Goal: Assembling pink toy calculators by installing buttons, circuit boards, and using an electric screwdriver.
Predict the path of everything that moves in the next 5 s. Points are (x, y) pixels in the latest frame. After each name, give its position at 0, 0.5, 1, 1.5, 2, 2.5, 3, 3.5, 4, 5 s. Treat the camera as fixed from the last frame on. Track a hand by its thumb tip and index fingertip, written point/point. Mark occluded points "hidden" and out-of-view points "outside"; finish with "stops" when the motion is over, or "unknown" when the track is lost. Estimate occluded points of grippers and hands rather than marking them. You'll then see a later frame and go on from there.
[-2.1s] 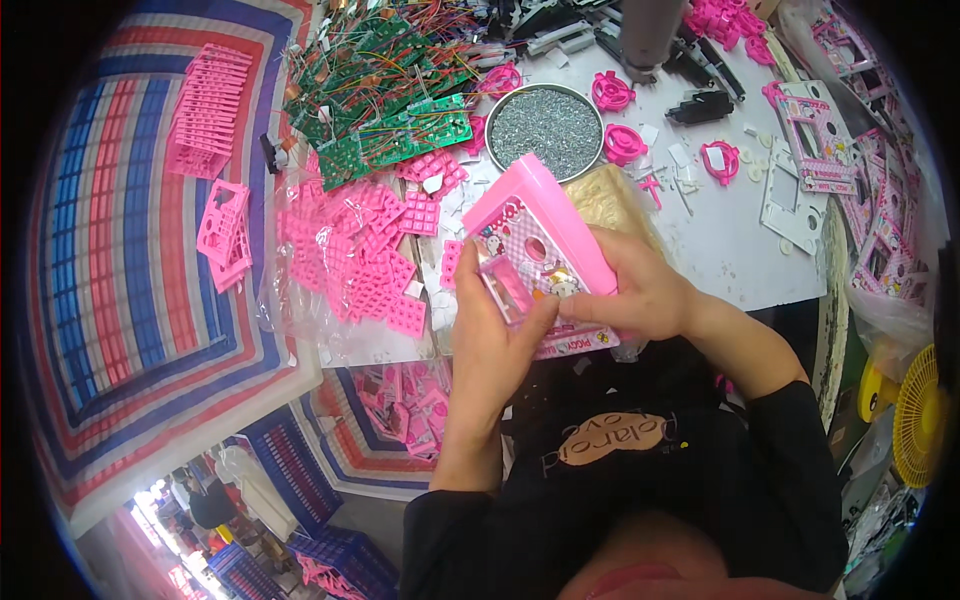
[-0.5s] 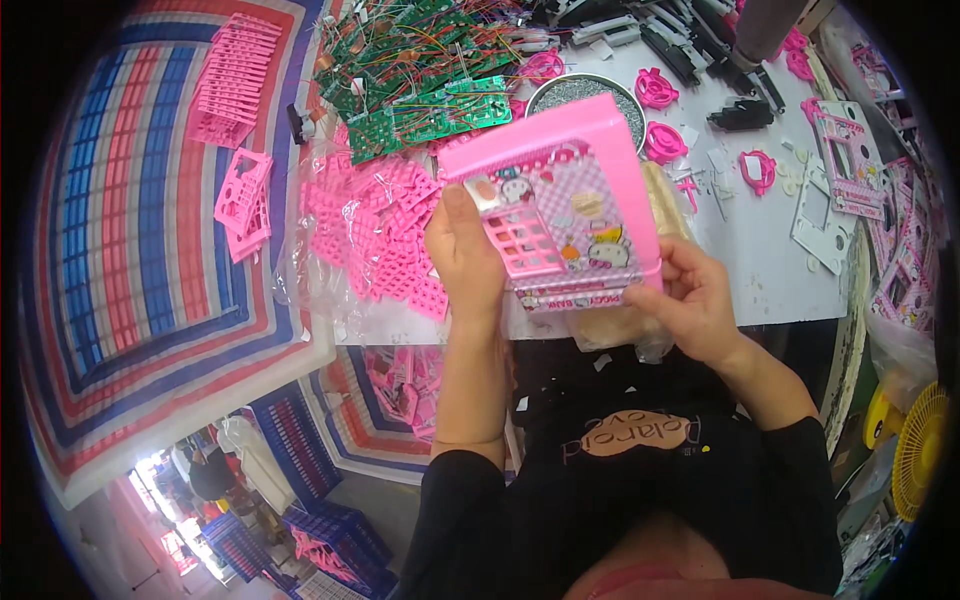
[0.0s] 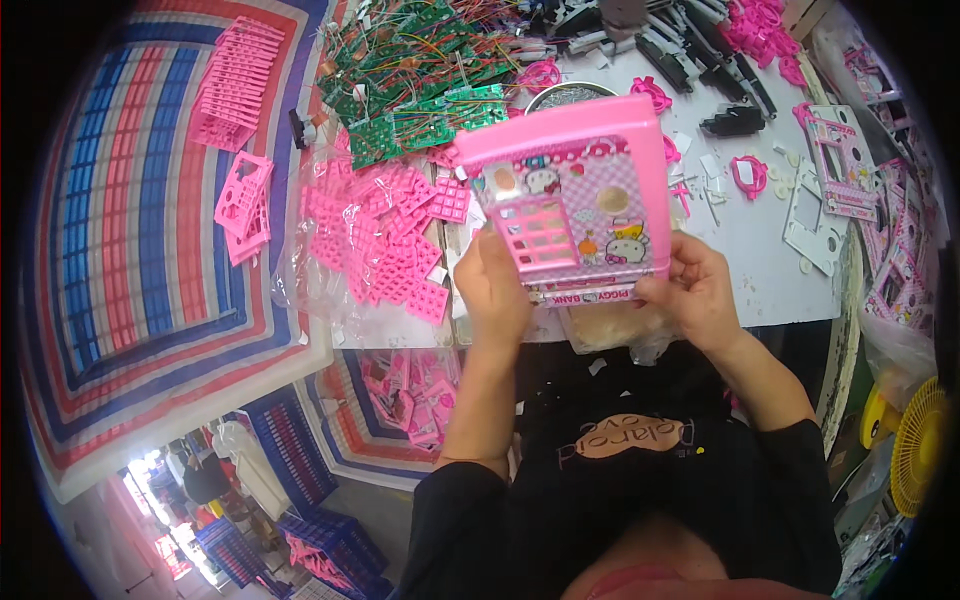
pink toy front panel: (570, 204) (617, 270) (613, 258) (609, 256) (611, 250) (611, 250) (606, 245) (618, 253) (616, 242) (616, 242)
gray electric screwdriver: (622, 15) (622, 15) (622, 15) (622, 15) hidden hidden hidden hidden hidden (850, 271)
small white plastic disc: hidden hidden hidden hidden (744, 189) (651, 303) (649, 289) (647, 277) (645, 265) (645, 265)
left hand: (485, 229)/(521, 217) (554, 314)/(580, 292) (576, 326)/(599, 288) (601, 326)/(620, 286) (631, 308)/(636, 294) (638, 324)/(639, 306) (620, 315)/(624, 286) (603, 207)/(597, 193) (602, 120)/(582, 122) (647, 307)/(644, 296)
right hand: (639, 280)/(629, 240) (680, 262)/(657, 213) (668, 261)/(639, 207) (780, 179)/(778, 164) (757, 204)/(754, 182) (661, 305)/(665, 291) (650, 254)/(649, 238) (652, 258)/(645, 231) outside (701, 310)/(716, 223)

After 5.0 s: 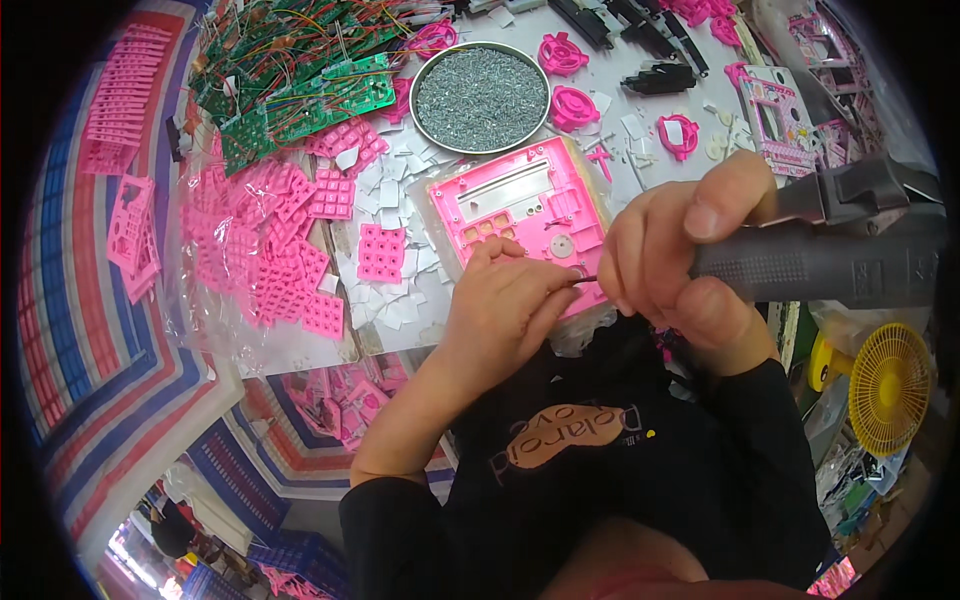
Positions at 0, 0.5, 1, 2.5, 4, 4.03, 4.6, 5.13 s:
gray electric screwdriver: (825, 255) (763, 207) (706, 159) (716, 25) (702, 239) (705, 249) (776, 35) (776, 35)
brown-backed wired circuit board: (261, 135) (261, 135) (261, 135) (309, 178) (303, 141) stops
left hand: (571, 294)/(566, 283) (574, 289)/(555, 251) (544, 285)/(546, 241) (280, 205)/(280, 149) (534, 281)/(538, 260) (534, 280)/(541, 258) (527, 272)/(534, 252) (527, 270)/(534, 256)
right hand: (657, 325)/(672, 209) (596, 242)/(620, 191) (580, 239)/(581, 174) (682, 67)/(684, 5) (544, 268)/(554, 231) (543, 269)/(554, 235) (578, 236)/(574, 198) (568, 234)/(577, 227)

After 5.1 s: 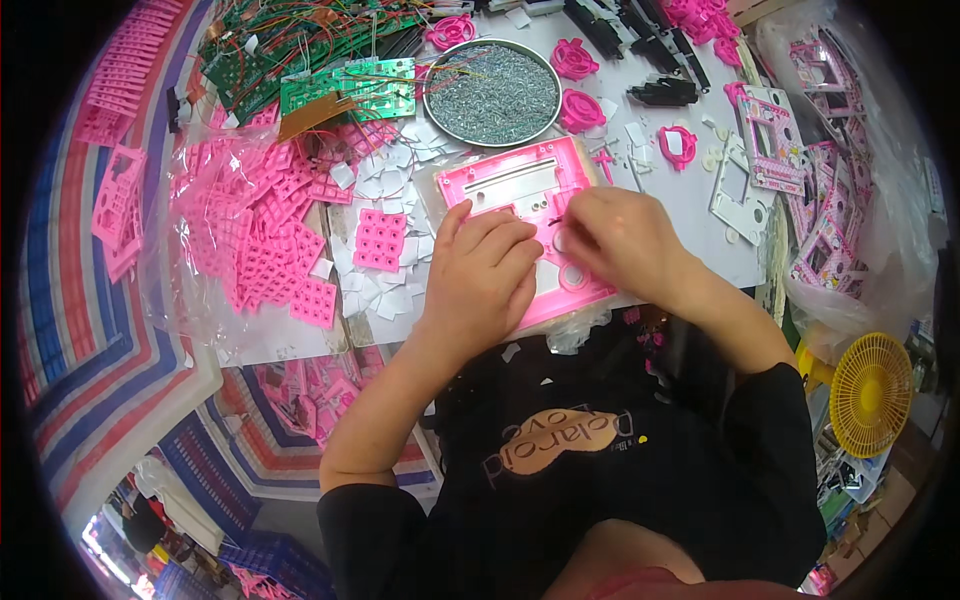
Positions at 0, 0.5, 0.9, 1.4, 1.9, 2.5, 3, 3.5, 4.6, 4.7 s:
gray electric screwdriver: (785, 59) (785, 59) (785, 59) (785, 59) (785, 59) outside (743, 88) (786, 151) (810, 97) (797, 91)
left hand: (527, 265)/(535, 252) (528, 266)/(536, 250) (528, 267)/(538, 250) (536, 277)/(558, 252) (542, 277)/(562, 253) (532, 279)/(560, 250) (530, 282)/(560, 256) (527, 290)/(556, 260) (383, 260)/(361, 230) (375, 262)/(353, 236)

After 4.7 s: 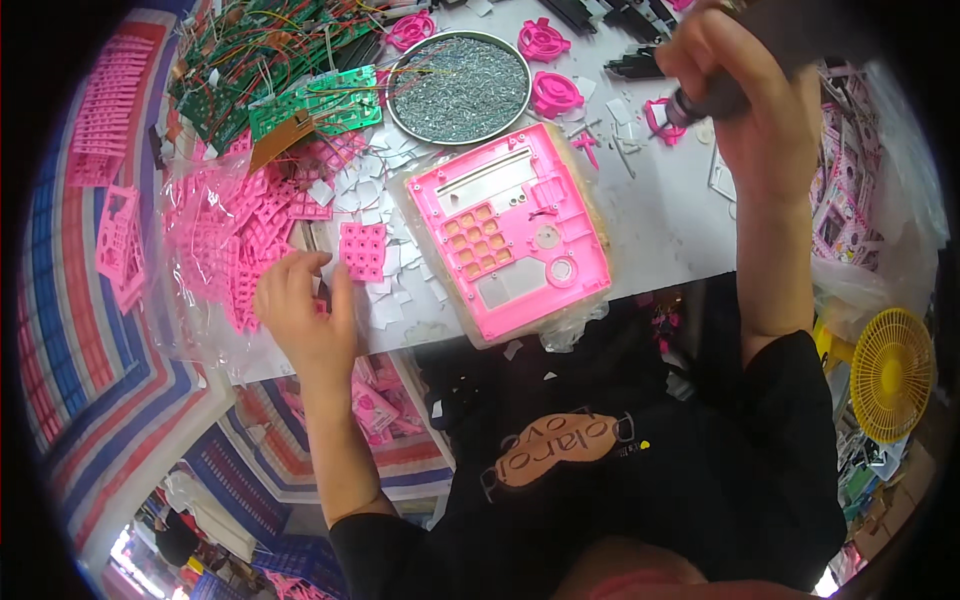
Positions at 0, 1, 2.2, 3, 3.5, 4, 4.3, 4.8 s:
pink toy front panel: (510, 229) (510, 229) (510, 229) (509, 222) (500, 223) (505, 274) stops
brown-backed wired circuit board: (281, 139) (281, 139) (281, 139) (281, 139) (301, 124) (323, 264) (325, 280) (327, 298)
pink button keypad: (362, 250) (455, 301) (482, 233) (484, 235) (471, 241) (444, 294) stops
left hand: (361, 274)/(336, 251) (414, 303)/(402, 282) (422, 331)/(411, 324) (325, 277)/(315, 275) (268, 113)/(234, 102) (281, 290)/(260, 260) (296, 305)/(298, 256) (300, 314)/(323, 275)
right hand: (729, 44)/outside (493, 329)/(467, 324) (488, 253)/(468, 226) (517, 348)/(472, 247) (526, 321)/(471, 251) (401, 249)/(395, 186) (425, 270)/(398, 228) (395, 265)/(375, 254)

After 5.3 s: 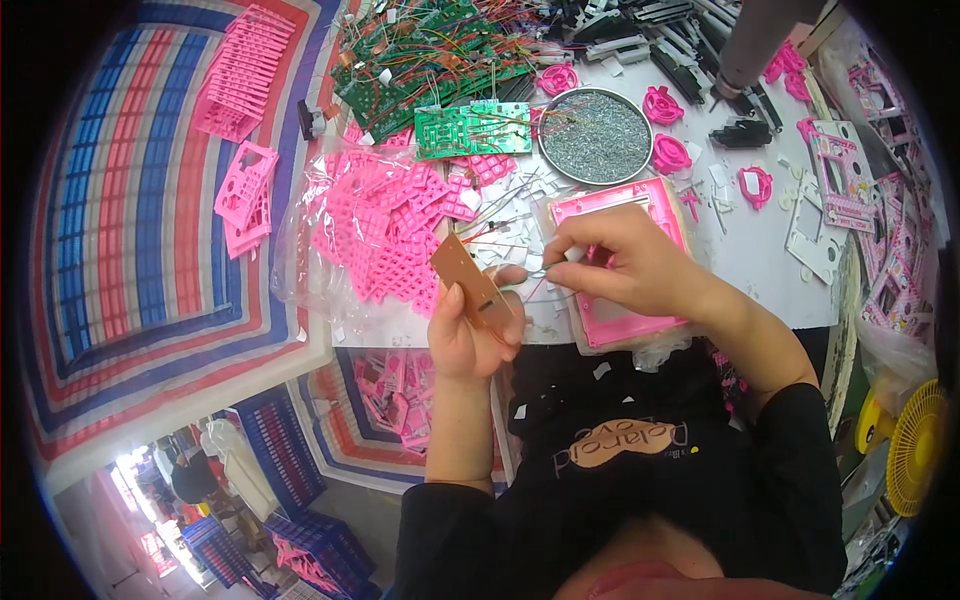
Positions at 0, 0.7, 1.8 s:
brown-backed wired circuit board: (473, 285) (531, 318) (623, 305)
left hand: (441, 286)/(472, 251) (526, 322)/(531, 310) (539, 303)/(615, 315)
right hand: (554, 278)/(555, 266) (750, 337)/(745, 319) (631, 308)/(589, 273)

